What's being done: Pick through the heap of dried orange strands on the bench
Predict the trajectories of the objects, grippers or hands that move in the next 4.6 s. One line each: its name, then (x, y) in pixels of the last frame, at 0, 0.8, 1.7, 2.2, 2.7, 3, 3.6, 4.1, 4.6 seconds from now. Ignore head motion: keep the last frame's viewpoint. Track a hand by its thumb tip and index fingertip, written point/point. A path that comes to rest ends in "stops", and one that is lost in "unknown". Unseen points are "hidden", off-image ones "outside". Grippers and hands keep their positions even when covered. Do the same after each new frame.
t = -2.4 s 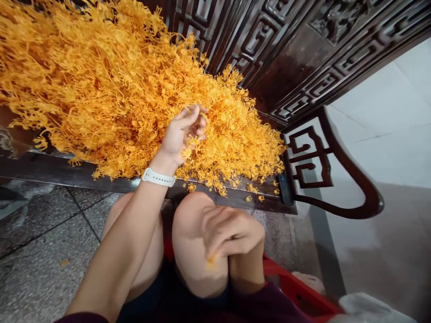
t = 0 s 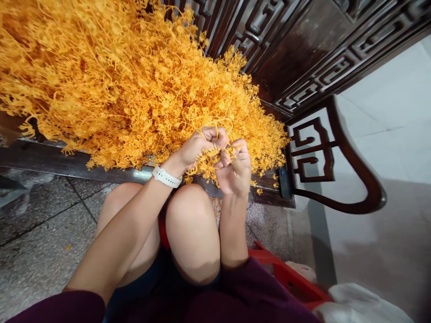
small dried orange sprig: (215, 142) (191, 126) (202, 127) (196, 131) (190, 119) (215, 138) (217, 146) (211, 132) (219, 146)
left hand: (235, 141)/(220, 148) (200, 94)/(207, 103) (206, 105)/(210, 105) (207, 109)/(212, 111) (195, 92)/(205, 98) (223, 117)/(220, 124) (229, 132)/(224, 134) (234, 126)/(225, 139) (236, 146)/(229, 145)
right hand: (231, 147)/(233, 147) (254, 148)/(247, 141) (207, 151)/(219, 144) (201, 153)/(205, 168) (252, 212)/(226, 212) (226, 152)/(235, 148) (220, 163)/(219, 164) (275, 190)/(245, 191) (232, 145)/(228, 153)

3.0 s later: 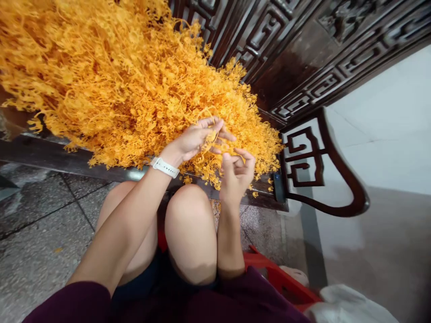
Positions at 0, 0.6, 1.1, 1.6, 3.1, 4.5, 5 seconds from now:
small dried orange sprig: (215, 142) (217, 150) (212, 136) (219, 149) (219, 150) hidden (208, 157)
left hand: (224, 123)/(220, 129) (228, 137)/(224, 138) (233, 131)/(224, 143) (235, 150)/(228, 148) (226, 143)/(225, 136) unknown
right hand: (226, 155)/(234, 151) (220, 165)/(219, 166) (270, 190)/(243, 190) (231, 149)/(226, 156) (226, 161)/(221, 165) unknown

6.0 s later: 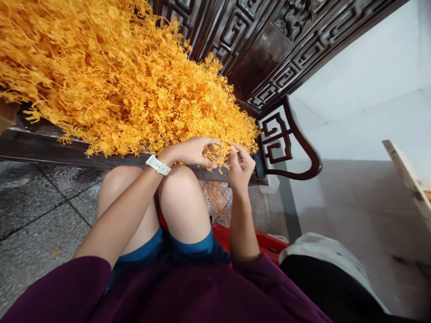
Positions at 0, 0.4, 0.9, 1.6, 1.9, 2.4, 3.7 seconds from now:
small dried orange sprig: (219, 154) (264, 156) (246, 202) hidden hidden hidden hidden
branched dried orange sprig with florets: hidden hidden hidden hidden (209, 130) (214, 129) (272, 157)
left hand: (215, 168)/(222, 151) (211, 136)/(212, 133) (195, 130)/(194, 130) (196, 134)/(196, 133) (204, 136)/(205, 113) (192, 125)/(203, 117) (186, 125)/(190, 113)
right hand: (231, 148)/(228, 143) (266, 152)/(260, 149) (243, 193)/(238, 192) (204, 141)/(205, 141) (217, 135)/(214, 140) (231, 135)/(226, 142) (298, 159)/(296, 169)

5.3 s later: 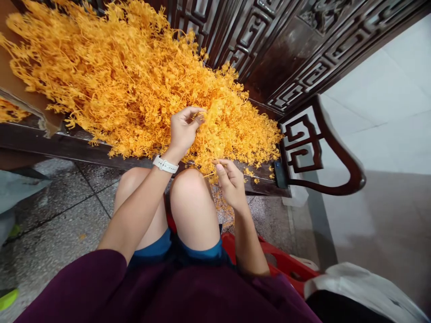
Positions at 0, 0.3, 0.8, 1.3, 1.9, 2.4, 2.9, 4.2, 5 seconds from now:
branched dried orange sprig with florets: (210, 144) (198, 163) (215, 151) (218, 158) (226, 144) (211, 137) (227, 147) (229, 156) (224, 141)
left hand: (206, 117)/(207, 114) (163, 88)/(165, 94) (242, 215)/(254, 205) (224, 122)/(217, 134) (231, 145)/(225, 137) (206, 113)/(206, 98) (220, 136)/(229, 130) (222, 143)/(226, 134) (223, 142)/(224, 115)
right hand: (217, 166)/(212, 164) (211, 181)/(207, 187) (206, 183)/(202, 185) (224, 177)/(216, 177) (214, 165)/(228, 151) (210, 164)/(224, 150) (240, 162)/(241, 159) (250, 160)/(257, 162) (284, 156)/(266, 152)

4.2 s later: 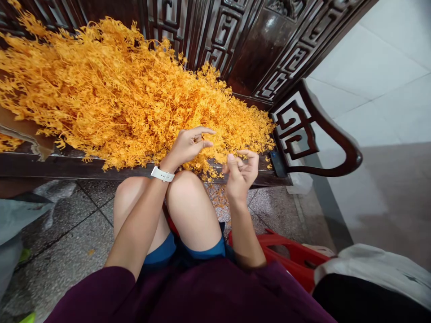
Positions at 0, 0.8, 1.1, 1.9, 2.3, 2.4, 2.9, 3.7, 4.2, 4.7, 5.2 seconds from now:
branched dried orange sprig with florets: (217, 153) (209, 139) (211, 145) (200, 135) (211, 149) (215, 154) (217, 158) (216, 154) (189, 131) (208, 146) (204, 154)
left hand: (209, 141)/(211, 132) (208, 140)/(205, 114) (211, 148)/(212, 124) (199, 141)/(203, 116) (210, 161)/(218, 131) (211, 165)/(222, 139) (215, 168)/(220, 148) (217, 153)/(199, 156) (192, 123)/(173, 133) (211, 147)/(188, 149) (211, 151)/(199, 154)
right hand: (236, 153)/(243, 154) (270, 145)/(253, 144) (242, 148)/(238, 144) (215, 214)/(215, 223) (252, 152)/(248, 160) (245, 154)/(242, 159) (229, 158)/(231, 157) (231, 156)/(234, 158) (241, 202)/(238, 202) (242, 155)/(238, 151) (205, 168)/(214, 180)

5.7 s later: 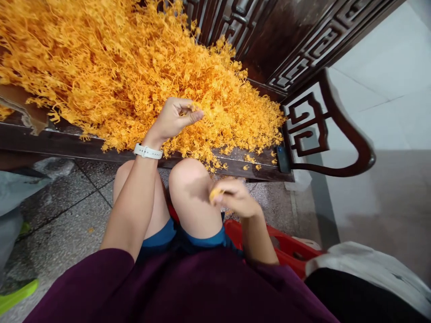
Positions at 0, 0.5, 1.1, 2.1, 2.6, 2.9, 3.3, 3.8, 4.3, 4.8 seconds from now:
branched dried orange sprig with florets: (203, 117) (215, 141) (201, 111) (213, 122) (212, 120) (219, 148) (220, 151) (224, 153) (186, 111) (213, 129)
left hand: (210, 111)/(187, 119) (218, 147)/(194, 143) (213, 116)/(196, 121) (222, 117)/(209, 124) (223, 126)/(201, 131) (227, 156)/(215, 154) (225, 159)/(214, 157) (228, 159)/(215, 160) (197, 105)/(186, 123) (219, 127)/(211, 143)
right hand: (212, 196)/(212, 203) (237, 145)/(231, 151) (201, 240)/(207, 243) (205, 177)/(221, 189) (262, 151)/(237, 152) (226, 154)/(223, 163) (222, 156)/(229, 170) (236, 151)/(239, 165) (273, 175)/(268, 188) (259, 149)/(253, 146)

